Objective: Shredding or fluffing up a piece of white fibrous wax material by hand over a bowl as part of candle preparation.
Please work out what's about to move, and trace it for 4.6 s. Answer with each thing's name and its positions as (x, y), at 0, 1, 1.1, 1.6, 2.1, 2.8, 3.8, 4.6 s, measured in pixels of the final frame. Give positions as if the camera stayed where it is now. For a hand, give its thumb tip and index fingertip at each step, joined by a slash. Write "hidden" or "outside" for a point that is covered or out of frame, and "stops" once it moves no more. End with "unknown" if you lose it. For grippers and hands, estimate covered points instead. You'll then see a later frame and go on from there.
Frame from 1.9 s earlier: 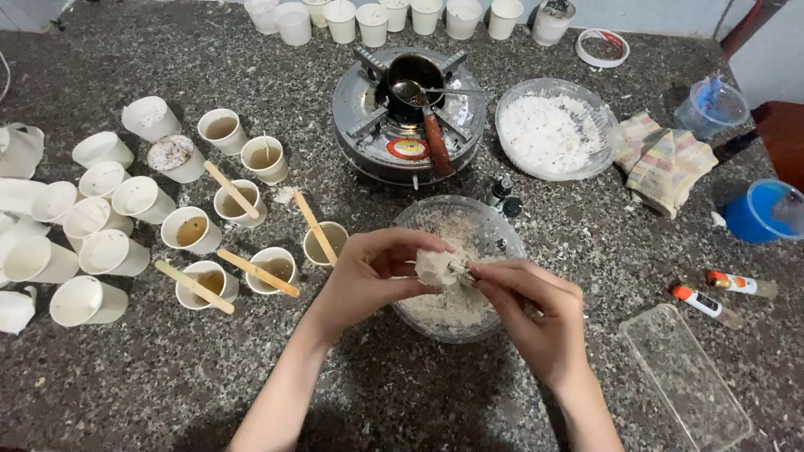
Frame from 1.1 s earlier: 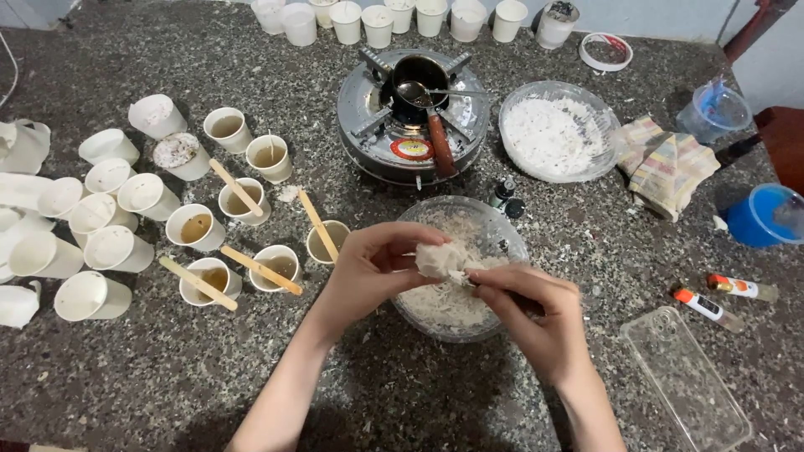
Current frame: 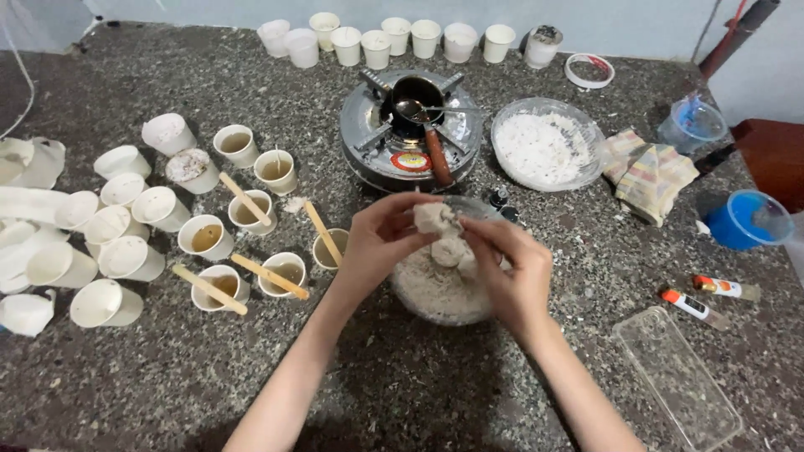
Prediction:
white wax lump with wick: (432, 218) (421, 199) (421, 204) (422, 208) (424, 215) (426, 216) (416, 205) (422, 215)
small metal blade tool with dark handle: (474, 239) (465, 219) (465, 220) (482, 230) (467, 238) (468, 243) (481, 234) (466, 244)
left hand: (445, 239)/(440, 198) (431, 214)/(424, 178) (436, 221)/(426, 182) (433, 221)/(419, 189) (434, 233)/(421, 203) (436, 233)/(423, 207) (421, 219)/(414, 181) (425, 231)/(419, 195)
right hand: (468, 231)/(460, 220) (460, 205)/(449, 192) (457, 214)/(451, 203) (470, 218)/(463, 205) (455, 224)/(447, 213) (452, 228)/(445, 221) (474, 220)/(468, 205) (453, 232)/(447, 224)

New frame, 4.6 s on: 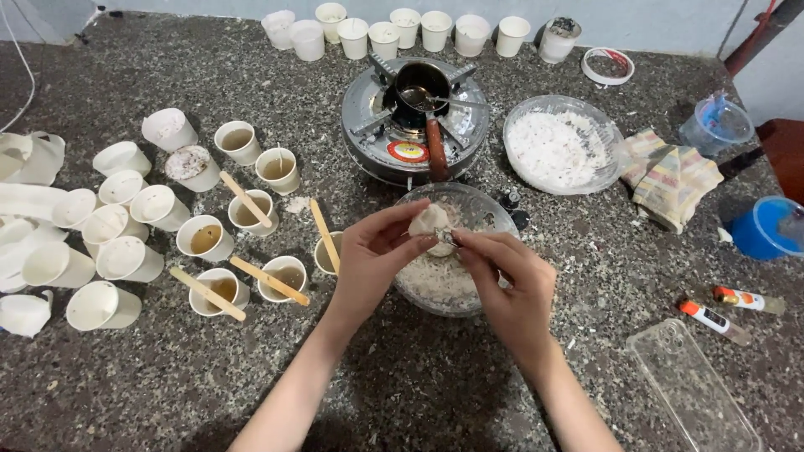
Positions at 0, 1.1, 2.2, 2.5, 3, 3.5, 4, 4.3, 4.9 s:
small metal blade tool with dark handle: (475, 255) (475, 256) (477, 255) (490, 248) (475, 256) (478, 254) (498, 242) (487, 250) (477, 256)
right hand: (461, 242)/(456, 234) (462, 241)/(451, 233) (467, 243)/(456, 234) (476, 233)/(465, 225) (460, 245)/(452, 237) (466, 237)/(456, 230) (488, 226)/(482, 211) (469, 238)/(461, 228) (463, 243)/(453, 233)

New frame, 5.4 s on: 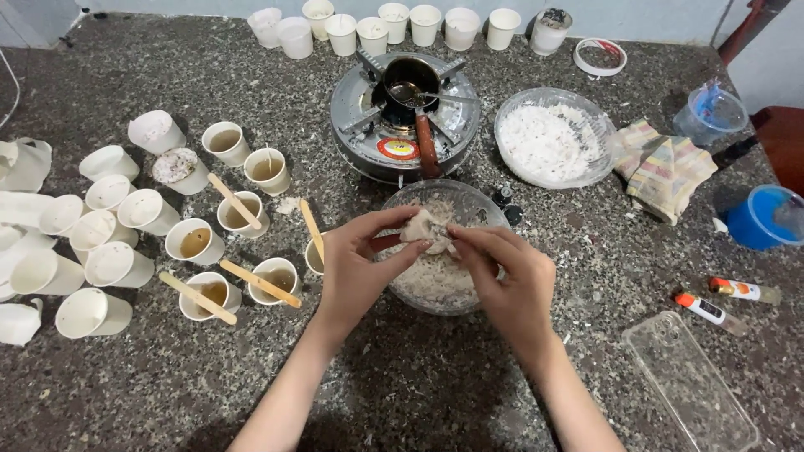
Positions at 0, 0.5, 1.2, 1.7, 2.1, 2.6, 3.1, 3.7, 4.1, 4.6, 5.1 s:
white wax lump with wick: (420, 227) (419, 226) (416, 226) (417, 229) (415, 231) (420, 222) (417, 223) (430, 244) (426, 241) stops
small metal blade tool with dark handle: (474, 252) (472, 254) (470, 251) (472, 252) (470, 253) (487, 242) (474, 256) (485, 249) (483, 253) (478, 254) (477, 257)
left hand: (431, 244)/(418, 207) (426, 244)/(413, 207) (425, 245)/(411, 208) (423, 248)/(412, 209) (417, 246)/(414, 213) (422, 242)/(416, 203) (421, 245)/(422, 198) (432, 263)/(433, 224) (428, 262)/(426, 222) (427, 259)/(424, 220) (426, 255)/(425, 219)
right hand: (459, 238)/(450, 230) (454, 239)/(445, 232) (458, 237)/(447, 227) (454, 241)/(447, 229) (456, 239)/(446, 227) (471, 229)/(466, 219) (460, 250)/(453, 229) (470, 243)/(463, 227) (465, 250)/(459, 230) (461, 252)/(455, 237) (457, 254)/(453, 235)

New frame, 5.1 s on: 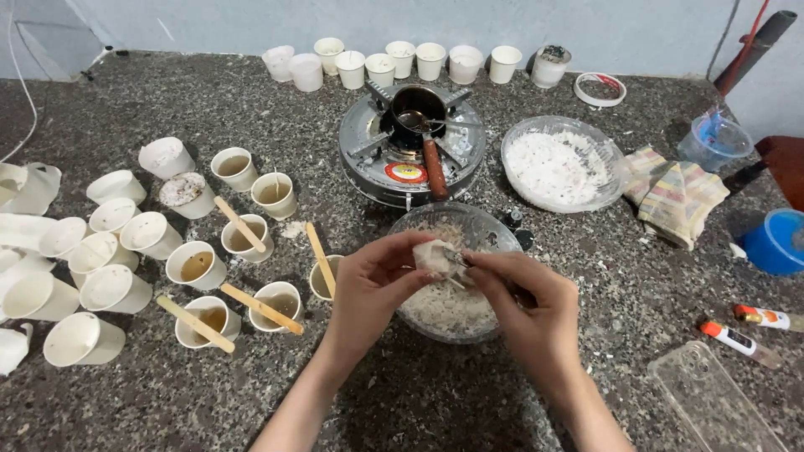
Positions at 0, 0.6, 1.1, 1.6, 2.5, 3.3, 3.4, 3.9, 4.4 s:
right hand: (470, 274)/(465, 255) (468, 278)/(464, 257) (468, 279)/(465, 259) (468, 280)/(465, 258) (461, 286)/(456, 271) (463, 281)/(460, 265) (469, 276)/(465, 257) (475, 265)/(471, 249) (463, 282)/(461, 260)

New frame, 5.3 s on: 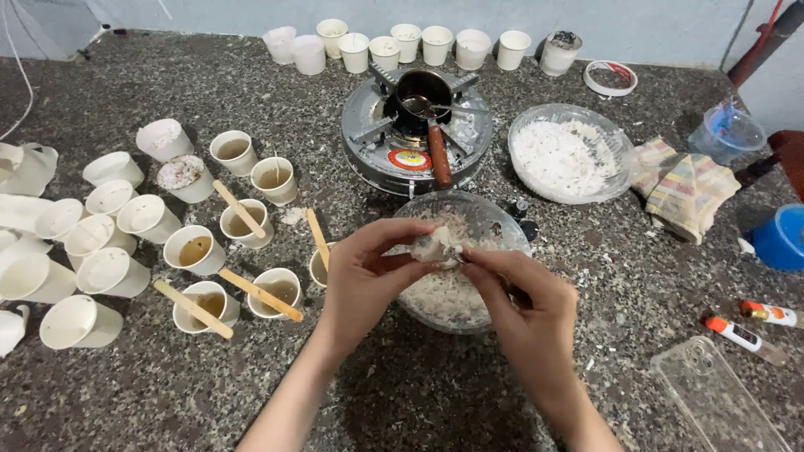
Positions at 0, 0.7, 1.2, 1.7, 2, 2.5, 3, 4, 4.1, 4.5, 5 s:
white wax lump with wick: (433, 246) (436, 250) (438, 251) (435, 249) (444, 259) (437, 252) (430, 253) (423, 235) (425, 237) (441, 252) (439, 253)
small metal blade tool with dark handle: (490, 275) (491, 278) (494, 278) (492, 278) (510, 266) (494, 276) (495, 276) (487, 275) (487, 276) (506, 266) (502, 268)
left hand: (435, 260)/(433, 228) (437, 266)/(436, 231) (440, 268)/(439, 234) (437, 267)/(431, 232) (446, 280)/(443, 241) (437, 273)/(432, 236) (427, 271)/(425, 236) (429, 259)/(421, 221) (429, 259)/(425, 219) (447, 280)/(439, 234) (439, 277)/(441, 235)
right hand: (466, 271)/(465, 251) (467, 275)/(463, 253) (468, 271)/(463, 250) (469, 275)/(465, 255) (488, 258)/(484, 238) (469, 271)/(464, 250) (473, 268)/(466, 250) (464, 272)/(460, 247) (464, 271)/(461, 248) (482, 254)/(477, 239) (480, 263)/(476, 239)

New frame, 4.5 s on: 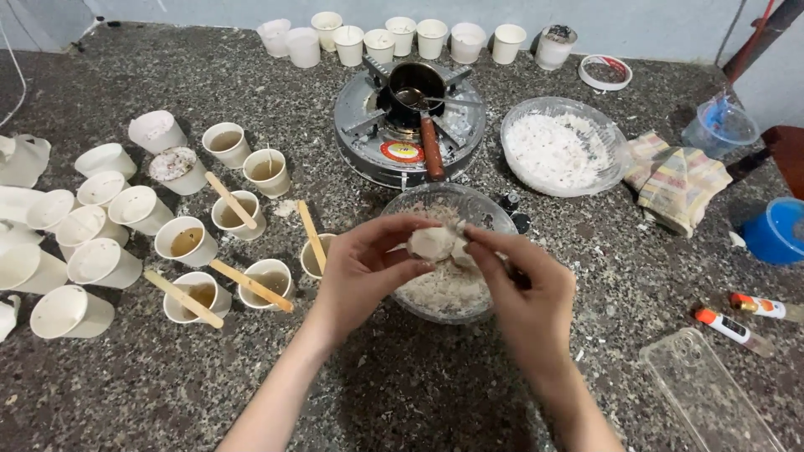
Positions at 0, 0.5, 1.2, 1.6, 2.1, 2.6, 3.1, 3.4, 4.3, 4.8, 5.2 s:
small metal blade tool with dark handle: (494, 257) (490, 260) (479, 268) (489, 262) (474, 274) (479, 273) (474, 273) (474, 273) (476, 268) (486, 264) (476, 272)
left hand: (435, 272)/(427, 226) (427, 269)/(429, 227) (423, 263)/(424, 224) (438, 273)/(430, 229) (422, 259)/(418, 220) (421, 260)/(417, 217) (422, 259)/(418, 220) (420, 260)/(416, 221) (421, 261)/(421, 223) (429, 272)/(429, 231) (427, 257)/(416, 215)
right hand: (470, 246)/(465, 231) (468, 255)/(464, 231) (455, 263)/(451, 241) (463, 253)/(459, 239) (452, 267)/(447, 252) (454, 268)/(451, 247) (451, 266)/(448, 250) (452, 264)/(447, 249) (453, 265)/(448, 244) (462, 261)/(458, 238) (450, 255)/(443, 243)

